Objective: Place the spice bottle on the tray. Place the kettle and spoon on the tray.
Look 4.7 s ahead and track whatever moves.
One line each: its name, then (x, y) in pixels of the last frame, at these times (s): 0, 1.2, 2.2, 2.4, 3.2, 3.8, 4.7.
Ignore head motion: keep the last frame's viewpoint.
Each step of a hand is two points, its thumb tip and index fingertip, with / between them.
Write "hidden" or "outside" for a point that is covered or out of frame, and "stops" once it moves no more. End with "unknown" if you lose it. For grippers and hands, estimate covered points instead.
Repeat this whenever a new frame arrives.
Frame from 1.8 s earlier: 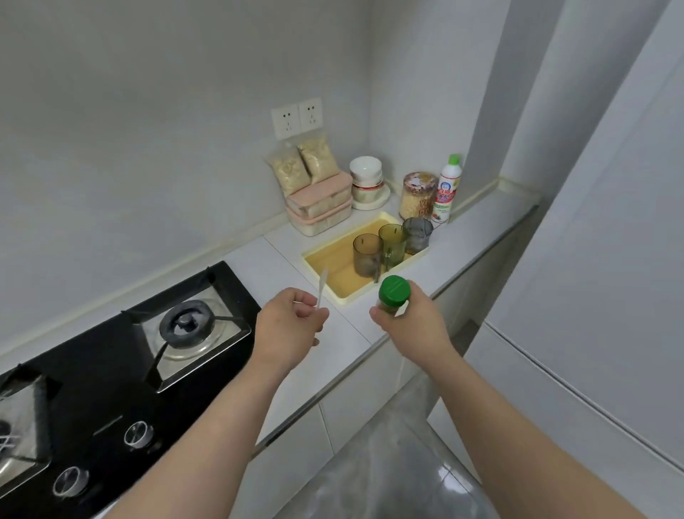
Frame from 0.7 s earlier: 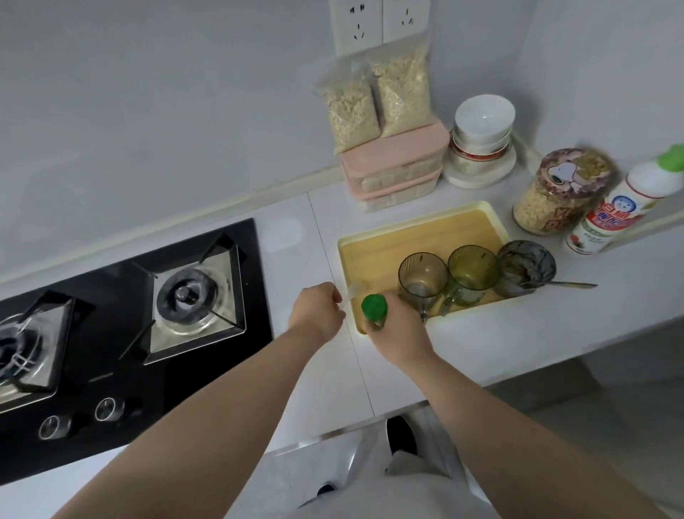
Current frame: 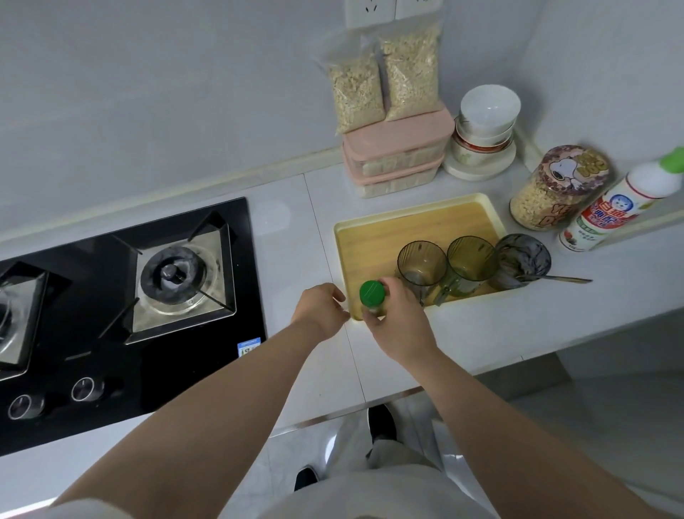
spice bottle with green cap: (373, 296) (340, 328) hidden hidden hidden hidden hidden
left hand: (346, 312)/(342, 301) (173, 330)/(178, 322) unknown
right hand: (362, 313)/(377, 282) (196, 293)/(186, 293) outside outside outside outside outside

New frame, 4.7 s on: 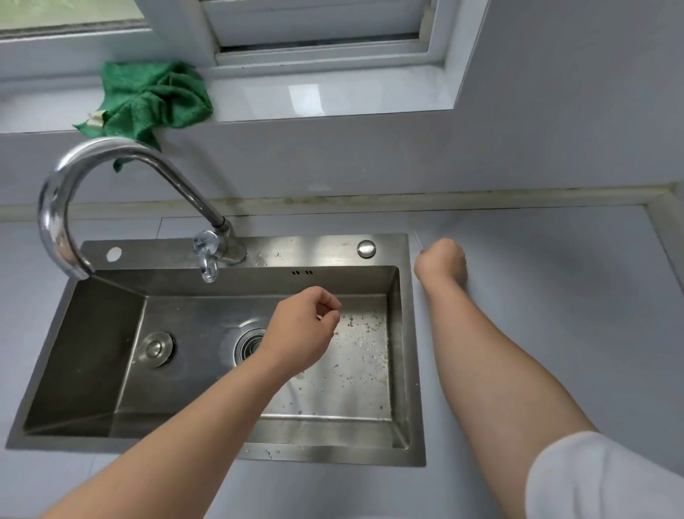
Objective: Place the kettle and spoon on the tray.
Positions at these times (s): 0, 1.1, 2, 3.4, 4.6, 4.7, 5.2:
clear plastic spoon: (420, 244) outside outside outside hidden hidden hidden
left hand: (334, 311)/(339, 310) outside outside outside unknown
right hand: (429, 254)/(436, 255) outside outside outside unknown

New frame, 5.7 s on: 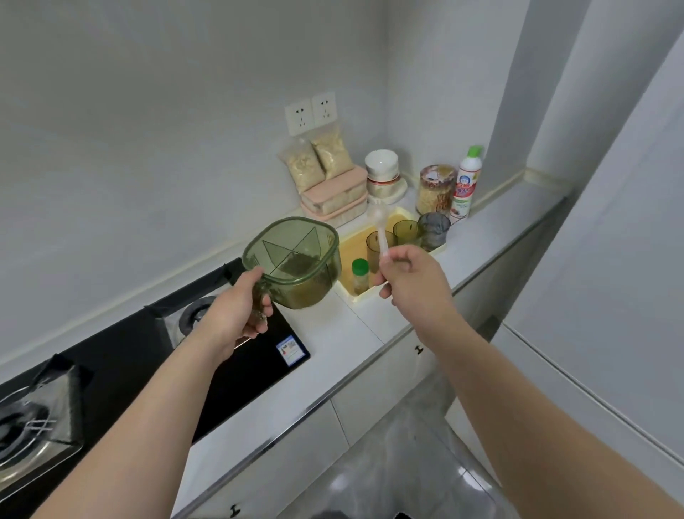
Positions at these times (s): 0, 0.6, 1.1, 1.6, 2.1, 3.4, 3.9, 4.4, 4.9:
clear plastic spoon: (381, 229) (377, 179) (364, 171) (361, 174) (360, 180) (354, 212) (350, 222) (348, 226) (345, 210)
green translucent lidded container with handle (kettle): (294, 261) (330, 216) (339, 217) (344, 227) (343, 233) (343, 235) stops
left hand: (260, 268)/(267, 302) (303, 226)/(306, 244) (314, 229)/(315, 243) (317, 238)/(319, 251) (315, 241)/(319, 256) (309, 258)/(318, 251) (315, 260)/(319, 249) (313, 257)/(316, 248) (294, 271)/(302, 267)
right hand: (386, 253)/(381, 256) (383, 193)/(382, 197) (371, 183)/(371, 186) (368, 186)/(367, 188) (369, 192)/(368, 194) (361, 204)/(363, 210) (364, 215)/(363, 224) (352, 212)/(352, 204) (344, 269)/(341, 271)

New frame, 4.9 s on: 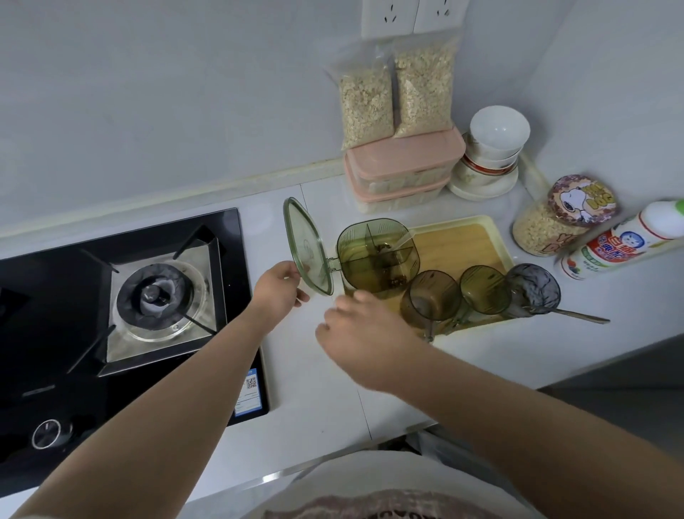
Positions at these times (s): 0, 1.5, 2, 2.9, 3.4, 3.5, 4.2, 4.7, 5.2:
clear plastic spoon: hidden (412, 254) (396, 268) stops
left hand: (290, 280)/(305, 275) (296, 270)/(311, 268) (301, 272)/(318, 269) (331, 257)/(331, 256) (319, 255)/(319, 265) (306, 271)/(312, 281) (328, 254)/(327, 261) (321, 254)/(324, 264) (322, 253)/(326, 264)
right hand: (352, 346)/(345, 349) (449, 239)/(447, 241) (419, 259)/(412, 244) (441, 272)/(433, 273) (468, 267)/(464, 273) (481, 281)/(479, 299) (451, 241)/(444, 233) (422, 231)/(414, 243) (422, 214)/(412, 210)

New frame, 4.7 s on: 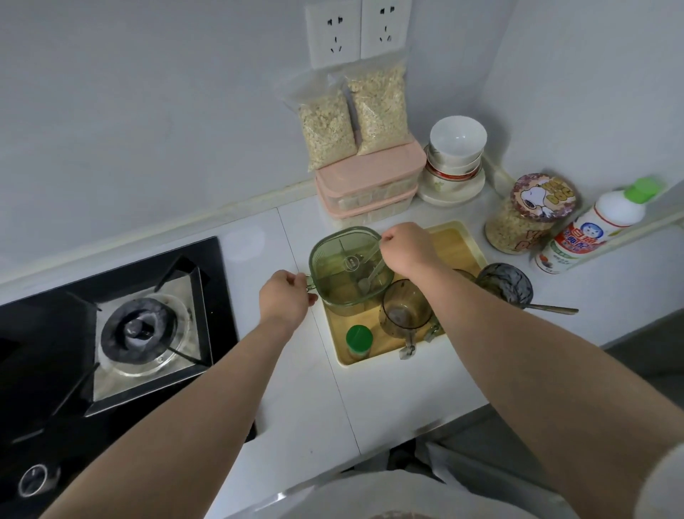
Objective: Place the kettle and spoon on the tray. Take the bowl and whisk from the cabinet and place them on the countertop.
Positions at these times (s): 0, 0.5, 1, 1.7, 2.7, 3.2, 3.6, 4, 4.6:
green translucent lidded container with handle (kettle): (351, 269) (352, 267) (353, 268) (354, 270) (371, 262) stops
yellow wood-pattern tray: (406, 292) (406, 292) (406, 292) (406, 292) (408, 295) (417, 271) (418, 270) (415, 280) (415, 280)
left hand: (295, 273)/(299, 282) (295, 273)/(301, 282) (297, 271)/(301, 282) (313, 274)/(302, 276) (322, 325)/(326, 331) (335, 300)/(340, 302) (337, 299)/(340, 303) (325, 299)/(333, 310) (440, 218)/(441, 228)
right hand: (390, 241)/(384, 253) (389, 225)/(380, 222) (387, 234)/(373, 228) (387, 248)/(398, 258) (474, 326)/(473, 325) (467, 300)/(466, 306) unknown

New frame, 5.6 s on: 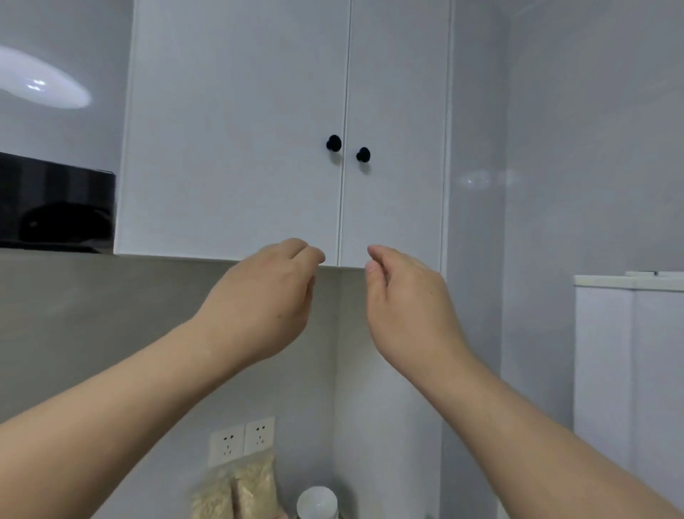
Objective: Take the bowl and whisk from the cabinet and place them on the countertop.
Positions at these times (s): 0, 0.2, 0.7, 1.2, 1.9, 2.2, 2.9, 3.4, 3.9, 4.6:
white cabinet door with black knob: (235, 128) (235, 128) (232, 95) (253, 72) outside outside outside outside outside hidden
white cabinet door with black knob: (397, 134) (397, 134) (397, 134) (397, 134) (397, 134) (397, 134) (397, 134) (404, 100) (431, 125) (465, 136)
left hand: (306, 275)/(317, 261) (306, 219)/(314, 215) (329, 161)/(338, 168) (350, 126)/(356, 129) (362, 144)/(325, 29) (227, 123)/outside (297, 271)/(333, 234) (328, 244)/(339, 251) (404, 217)/(402, 230) (355, 230)/(368, 233)
right hand: (374, 258)/(367, 242) (370, 222)/(367, 225) (389, 211)/(386, 216) (401, 203)/(399, 213) (358, 103)/(349, 169) (257, 79)/(221, 110) (338, 185)/(326, 208) (384, 230)/(386, 233) (399, 271)/(424, 246) (468, 262)/(461, 264)

